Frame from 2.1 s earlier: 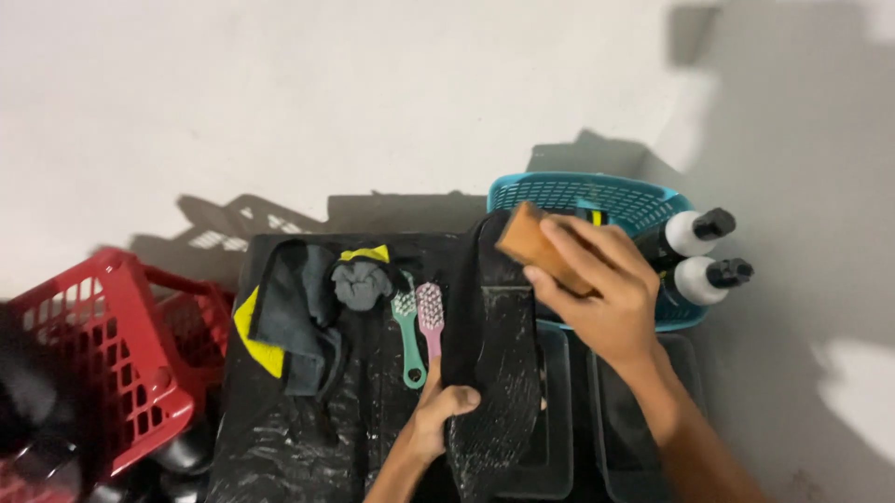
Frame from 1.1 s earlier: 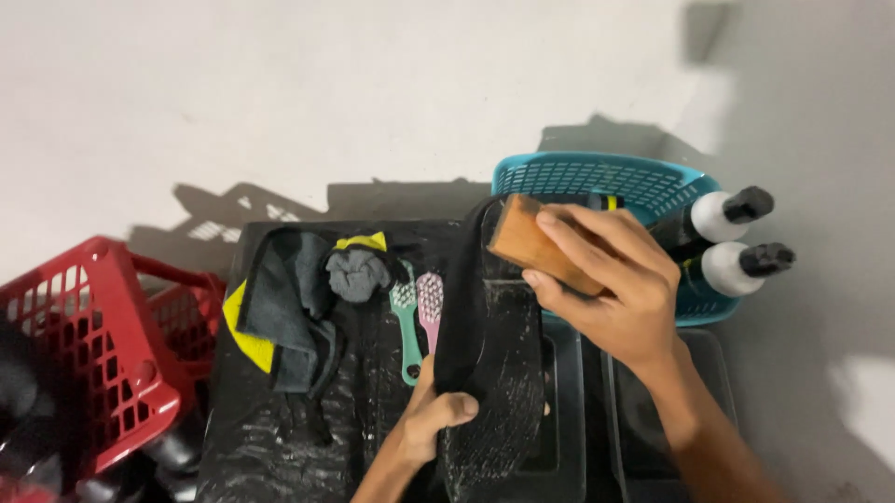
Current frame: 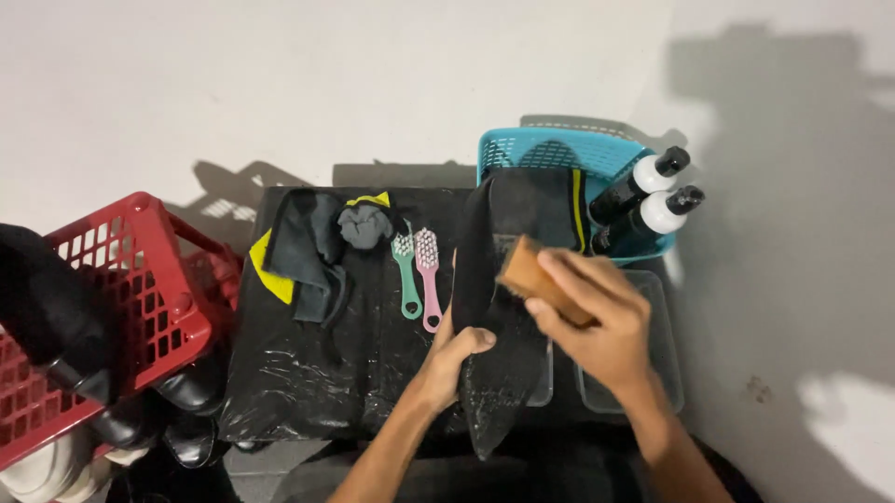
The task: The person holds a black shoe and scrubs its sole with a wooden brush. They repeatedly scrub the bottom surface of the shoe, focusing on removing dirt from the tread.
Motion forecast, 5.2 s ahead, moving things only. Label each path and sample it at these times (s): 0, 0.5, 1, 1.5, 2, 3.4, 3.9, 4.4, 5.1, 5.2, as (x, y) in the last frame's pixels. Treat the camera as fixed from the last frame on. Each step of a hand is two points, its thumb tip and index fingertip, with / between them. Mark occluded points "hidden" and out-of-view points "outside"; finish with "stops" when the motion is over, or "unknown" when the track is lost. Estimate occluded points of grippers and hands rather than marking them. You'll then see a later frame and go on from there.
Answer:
black pointed flat shoe: (496, 319) (495, 326) (480, 343) (511, 299) (510, 299) (497, 338) (459, 323) (462, 328) (443, 322) (447, 321)
wooden scrub brush: (545, 282) (534, 315) (527, 392) (556, 365) (543, 331) (530, 354) (517, 380) (472, 446) (616, 314) (617, 307)
left hand: (497, 345)/(501, 306) (492, 338)/(464, 270) (471, 375)/(469, 304) (473, 325)/(486, 305) (470, 294)/(520, 292) (465, 321)/(506, 325) (425, 321)/(465, 313) (444, 321)/(491, 317) (429, 321)/(470, 302) (431, 322)/(473, 301)
right hand: (535, 299)/(544, 262) (525, 329)/(538, 289) (514, 406)/(516, 374) (551, 356)/(565, 320) (535, 371)/(543, 318) (522, 374)/(532, 342) (505, 395)/(510, 402) (469, 473)/(465, 436) (600, 332)/(622, 343) (600, 317)/(619, 322)

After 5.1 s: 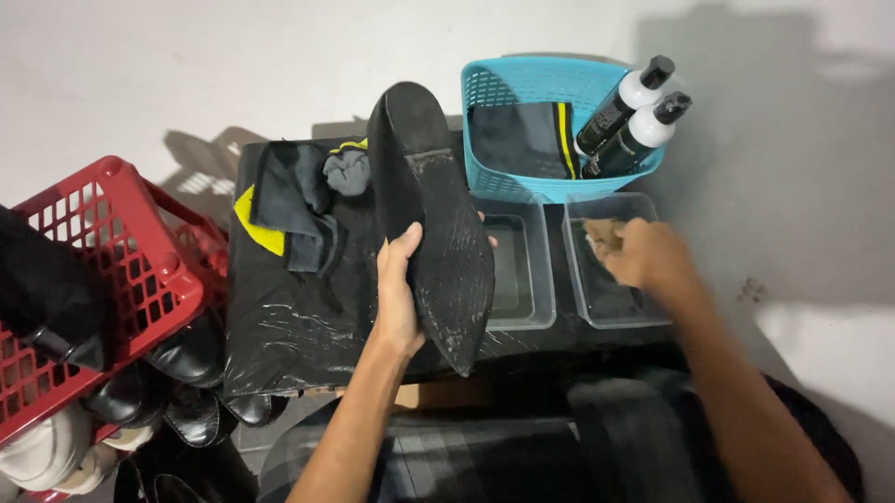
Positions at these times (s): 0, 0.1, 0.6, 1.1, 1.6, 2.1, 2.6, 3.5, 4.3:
black pointed flat shoe: (436, 228) (440, 229) (449, 238) (502, 272) (502, 282) (511, 281) (490, 275) (471, 266) (432, 267)
wooden scrub brush: (610, 238) (610, 229) (602, 234) (548, 216) (558, 157) (550, 234) (544, 261) (493, 315) (463, 404)
left hand: (422, 224)/(463, 208) (423, 227)/(465, 209) (448, 224)/(464, 214) (476, 279)/(478, 269) (487, 325)/(492, 288) (483, 321)/(487, 291) (426, 270)/(466, 255) (424, 265)/(468, 259) (388, 271)/(462, 247)
right hand: (596, 257)/(618, 267) (595, 240)/(614, 245) (586, 249)/(607, 235) (544, 236)/(543, 192) (554, 179)/(559, 146) (552, 278)/(558, 257) (547, 298)/(535, 220) (480, 338)/(489, 296) (464, 441)/(441, 391)

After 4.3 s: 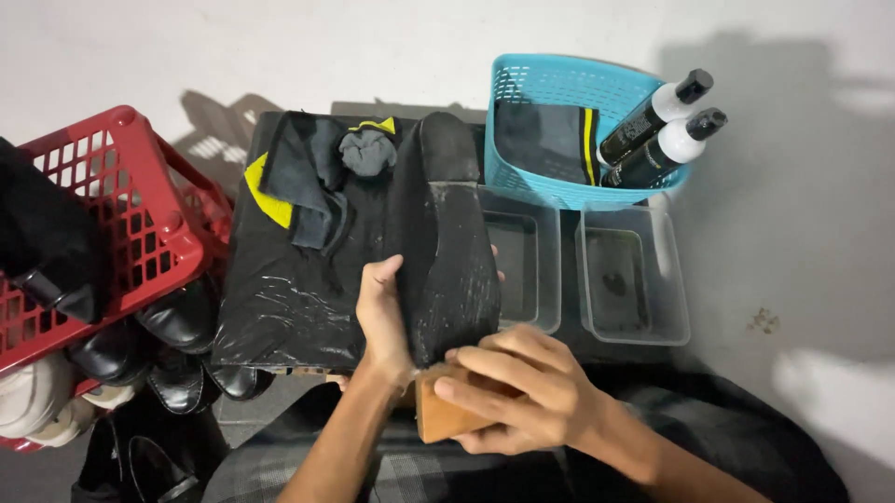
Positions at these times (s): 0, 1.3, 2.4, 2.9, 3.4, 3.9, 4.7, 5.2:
black pointed flat shoe: (445, 258) (497, 307) (481, 244) (495, 263) (504, 259) (486, 234) (469, 231) (499, 270)
wooden scrub brush: (464, 402) (521, 323) (496, 324) (489, 335) (557, 223) (450, 403) (451, 404) (562, 261)
left hand: (400, 256)/(477, 242) (454, 285)/(479, 289) (432, 218)/(473, 208) (455, 260)/(505, 272) (464, 247)/(503, 259) (448, 236)/(499, 239) (427, 231)/(506, 235) (458, 262)/(500, 273)
right hand: (461, 440)/(443, 385) (496, 347)/(516, 299) (479, 352)/(485, 304) (474, 351)/(481, 324) (531, 236)/(551, 200) (448, 427)/(427, 395) (442, 428)/(429, 406) (524, 276)/(557, 247)

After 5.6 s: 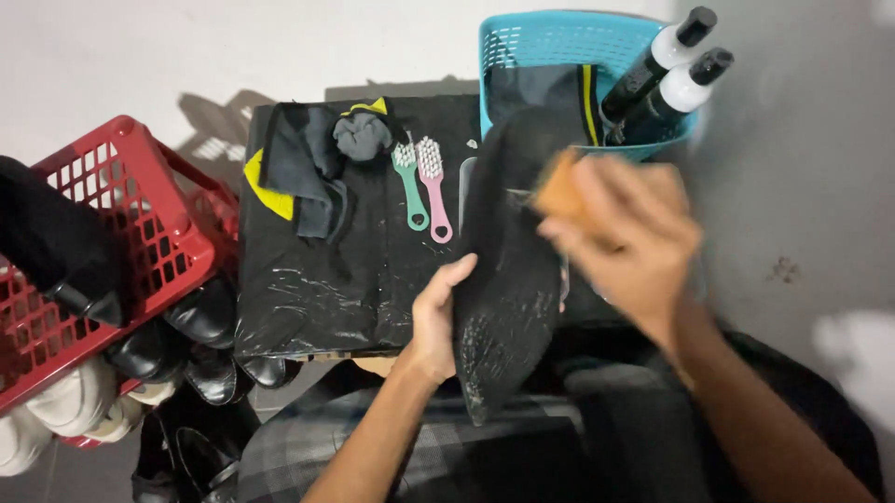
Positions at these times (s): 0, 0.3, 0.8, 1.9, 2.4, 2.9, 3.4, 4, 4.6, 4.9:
black pointed flat shoe: (516, 263) (495, 261) (510, 260) (508, 192) (556, 220) (553, 232) (551, 235) (556, 212) (559, 145) (560, 153)
wooden scrub brush: (582, 200) (539, 240) (574, 211) (582, 223) (654, 138) (622, 118) (591, 154) (594, 153) (623, 186) (613, 200)
left hand: (472, 258)/(524, 260) (462, 245)/(506, 247) (479, 274)/(508, 274) (483, 163)/(523, 164) (534, 205)/(544, 208) (544, 226)/(504, 198) (561, 210)/(509, 177) (576, 176)/(517, 148) (579, 145)/(526, 121) (551, 155)/(539, 122)
right hand: (544, 219)/(583, 180) (520, 263)/(518, 222) (557, 230)/(563, 185) (570, 240)/(580, 191) (638, 155)/(669, 110) (613, 126)/(633, 84) (582, 170)/(593, 123) (585, 166)/(596, 118) (613, 200)/(633, 147) (606, 219)/(625, 177)

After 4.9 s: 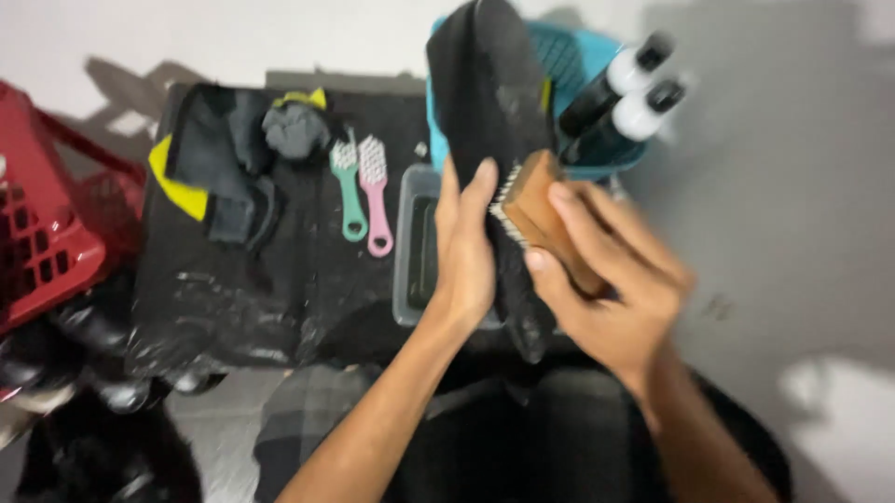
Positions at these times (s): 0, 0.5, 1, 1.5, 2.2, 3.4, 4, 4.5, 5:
black pointed flat shoe: (498, 161) (482, 167) (463, 176) (438, 224) (421, 223) (486, 145) (453, 169) (435, 183) (422, 195)
wooden scrub brush: (548, 221) (524, 242) (499, 259) (493, 233) (477, 240) (565, 223) (543, 224) (500, 243) (490, 202)
left hand: (484, 164)/(479, 123) (445, 158)/(440, 132) (426, 169)/(436, 133) (418, 186)/(402, 151) (408, 180)/(383, 138) (456, 113)/(431, 110) (416, 111)/(402, 109) (395, 162)/(386, 153) (358, 154)/(379, 154)
right hand: (540, 240)/(562, 197) (517, 271)/(531, 218) (489, 287)/(500, 236) (473, 249)/(476, 206) (454, 260)/(461, 207) (546, 246)/(563, 198) (528, 239)/(534, 195) (481, 272)/(483, 225) (477, 224)/(480, 180)

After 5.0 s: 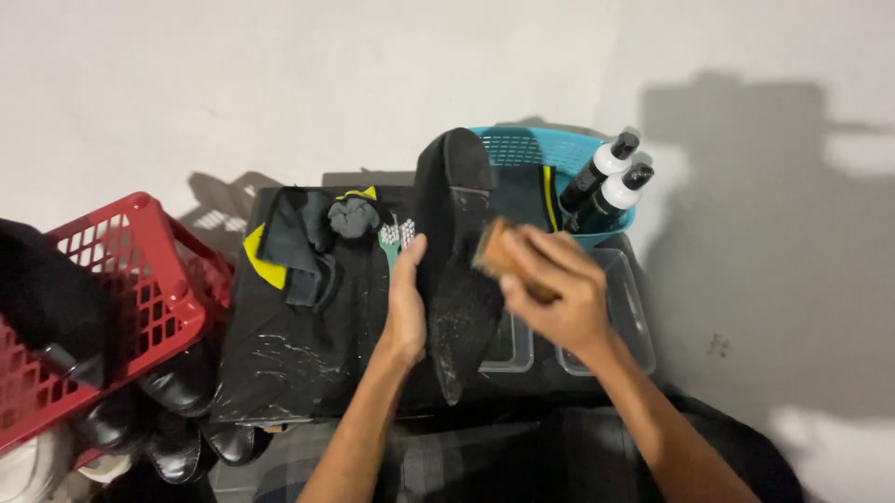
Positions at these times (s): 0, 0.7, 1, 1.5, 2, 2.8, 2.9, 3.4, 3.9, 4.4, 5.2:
black pointed flat shoe: (460, 261) (457, 249) (431, 231) (403, 240) (410, 236) (426, 249) (426, 249) (429, 251) (468, 267) (461, 271) (439, 248)
wooden scrub brush: (515, 260) (465, 318) (448, 351) (429, 388) (587, 305) (574, 281) (580, 282) (596, 275) (510, 278) (496, 277) (475, 299)
left hand: (416, 232)/(425, 233) (417, 203)/(459, 214) (414, 208)/(475, 234) (358, 219)/(443, 229) (382, 214)/(400, 204) (395, 223)/(396, 217) (397, 218)/(402, 215) (403, 218)/(406, 219) (431, 231)/(426, 228) (439, 234)/(443, 220) (417, 224)/(422, 213)
right hand: (506, 277)/(506, 244) (446, 335)/(441, 310) (444, 363)/(435, 337) (419, 400)/(407, 369) (574, 319)/(574, 290) (563, 300)/(585, 296) (570, 296)/(589, 293) (574, 266)/(597, 270) (513, 304)/(509, 259) (499, 306)/(495, 278) (472, 332)/(477, 299)

